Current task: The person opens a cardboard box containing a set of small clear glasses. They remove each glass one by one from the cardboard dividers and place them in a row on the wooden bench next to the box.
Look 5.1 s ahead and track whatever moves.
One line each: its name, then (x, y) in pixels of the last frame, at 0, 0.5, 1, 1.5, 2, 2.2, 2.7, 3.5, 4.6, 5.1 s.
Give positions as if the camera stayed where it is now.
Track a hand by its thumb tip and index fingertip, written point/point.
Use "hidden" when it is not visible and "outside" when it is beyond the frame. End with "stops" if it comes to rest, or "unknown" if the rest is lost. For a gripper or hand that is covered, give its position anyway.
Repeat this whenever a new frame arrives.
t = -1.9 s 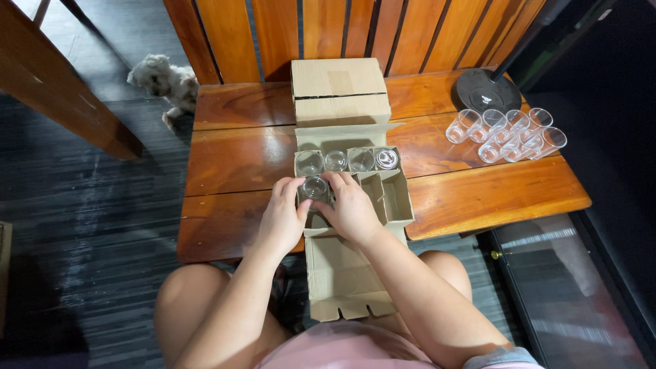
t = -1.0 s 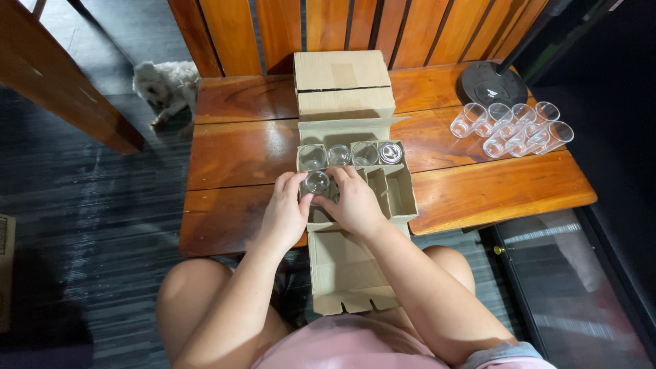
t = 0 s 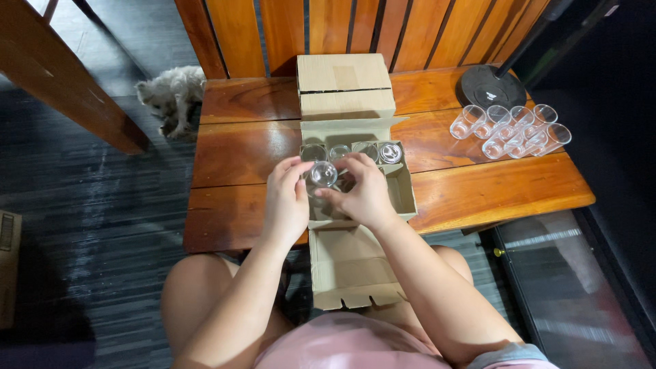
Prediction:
small clear glass: (323, 175) (357, 164) (410, 160) (460, 153) (482, 137) (482, 136) (482, 137) (476, 139) stops
left hand: (302, 187)/(314, 170) (346, 167)/(339, 158) (420, 157)/(401, 158) (471, 174)/(457, 147) (489, 154)/(479, 130) (489, 153)/(480, 130) (488, 153)/(476, 132) (384, 155)/(387, 144) (384, 162)/(382, 148) (384, 161)/(383, 147)
right hand: (321, 200)/(335, 172) (356, 187)/(376, 159) (401, 184)/(434, 151) (455, 170)/(481, 154) (473, 154)/(499, 149) (474, 148)/(497, 146) (474, 150)/(496, 147) (406, 159)/(415, 145) (386, 166)/(399, 145) (385, 166)/(399, 145)

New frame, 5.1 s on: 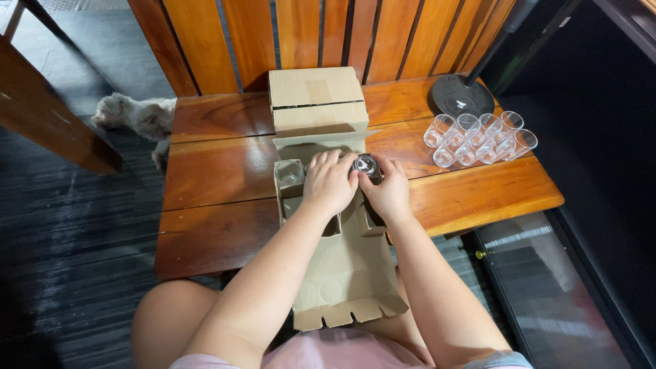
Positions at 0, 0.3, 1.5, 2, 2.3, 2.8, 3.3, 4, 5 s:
small clear glass: (365, 165) (365, 165) (365, 166) (365, 163) (368, 161) (395, 149) (455, 156) (508, 180) (534, 166)
left hand: (359, 177)/(357, 162) (358, 177)/(357, 162) (358, 177)/(357, 163) (359, 175)/(359, 163) (358, 173)/(361, 157) (381, 156)/(373, 142) (462, 165)/(447, 170) (529, 198)/(514, 172) (562, 189)/(535, 171)
right hand: (361, 181)/(374, 160) (362, 182)/(374, 160) (361, 181)/(374, 160) (361, 181)/(373, 164) (359, 178)/(375, 160) (394, 164)/(410, 137) (451, 180)/(478, 159) (503, 189)/(530, 179) (527, 172)/(563, 164)

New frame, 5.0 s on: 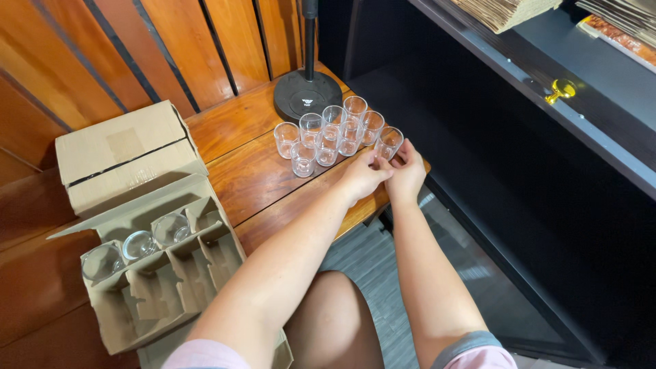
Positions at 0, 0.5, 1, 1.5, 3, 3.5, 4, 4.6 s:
small clear glass: (171, 230) (171, 230) (171, 230) (175, 225) (181, 222) (181, 218) (187, 206) (300, 181)
left hand: (403, 169)/(383, 153) (310, 211)/(310, 190) (166, 240)/(162, 224) (173, 248)/(164, 224) (178, 250)/(167, 221) (181, 245)/(165, 216) (183, 239)/(162, 203) (302, 206)/(292, 173)
right hand: (376, 157)/(405, 138) (336, 166)/(343, 158) (192, 236)/(180, 221) (187, 244)/(180, 219) (186, 246)/(187, 216) (191, 245)/(186, 214) (189, 236)/(190, 195) (289, 206)/(310, 173)

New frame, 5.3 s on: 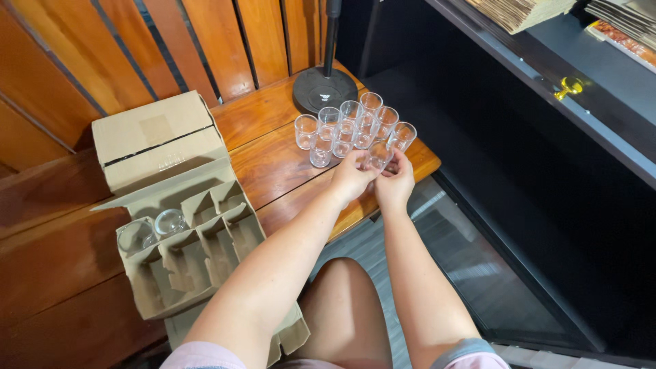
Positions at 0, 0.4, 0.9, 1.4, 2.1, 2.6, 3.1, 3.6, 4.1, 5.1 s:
small clear glass: (377, 158) (380, 149) stops
left hand: (388, 173)/(375, 156) (388, 160)/(377, 153) (391, 160)/(379, 152) (328, 200)/(326, 179) (161, 231)/(153, 211) (172, 233)/(164, 207) stops
right hand: (365, 166)/(392, 149) (368, 156)/(399, 151) (371, 153)/(396, 150) (362, 166)/(372, 162) (184, 227)/(169, 216) (186, 232)/(167, 212) (181, 234)/(169, 208) (176, 233)/(166, 206) stops

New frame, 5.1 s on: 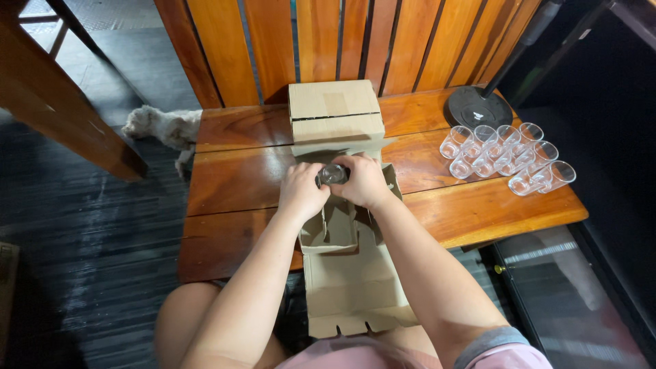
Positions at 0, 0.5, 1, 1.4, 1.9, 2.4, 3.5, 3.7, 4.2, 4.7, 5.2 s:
small clear glass: (333, 175) (350, 159) (423, 166) (468, 179) (497, 187) (502, 181) stops
left hand: (326, 191)/(325, 172) (345, 180)/(337, 153) (420, 173)/(418, 177) (484, 196)/(465, 172) (516, 205)/(498, 178) (519, 199)/(504, 179) (373, 179)/(369, 165) (311, 172)/(308, 163) (297, 200)/(293, 183) (297, 198)/(294, 178) (300, 202)/(297, 179)
right hand: (331, 194)/(334, 169) (351, 177)/(367, 148) (429, 188)/(455, 162) (466, 199)/(492, 187) (495, 196)/(522, 192) (499, 189)/(527, 188) (459, 179)/(465, 179) (403, 177)/(404, 173) (323, 191)/(317, 175) (317, 194)/(312, 177) (311, 197)/(310, 178)

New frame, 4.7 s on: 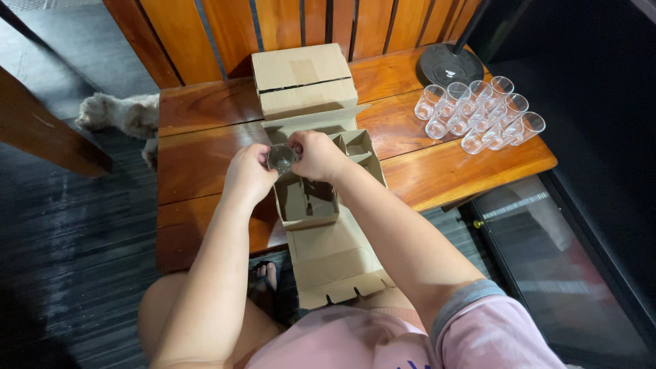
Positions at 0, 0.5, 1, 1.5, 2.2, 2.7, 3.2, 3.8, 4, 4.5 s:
small clear glass: (281, 159) (280, 157) (282, 155) (281, 151) (373, 143) (451, 148) (464, 137) stops
left hand: (274, 177)/(269, 156) (278, 180)/(272, 157) (284, 178)/(271, 151) (284, 175)/(270, 145) (380, 164)/(365, 130) (451, 164)/(444, 139) (471, 163)/(453, 139) (473, 158)/(455, 139) (474, 164)/(455, 143) (324, 227)/(325, 204)
right hand: (294, 170)/(288, 153) (289, 174)/(285, 154) (291, 170)/(287, 150) (291, 167)/(286, 139) (362, 165)/(384, 138) (435, 163)/(464, 146) (447, 152)/(477, 141) (450, 150)/(477, 144) (453, 150)/(481, 144) (433, 235)/(430, 224)

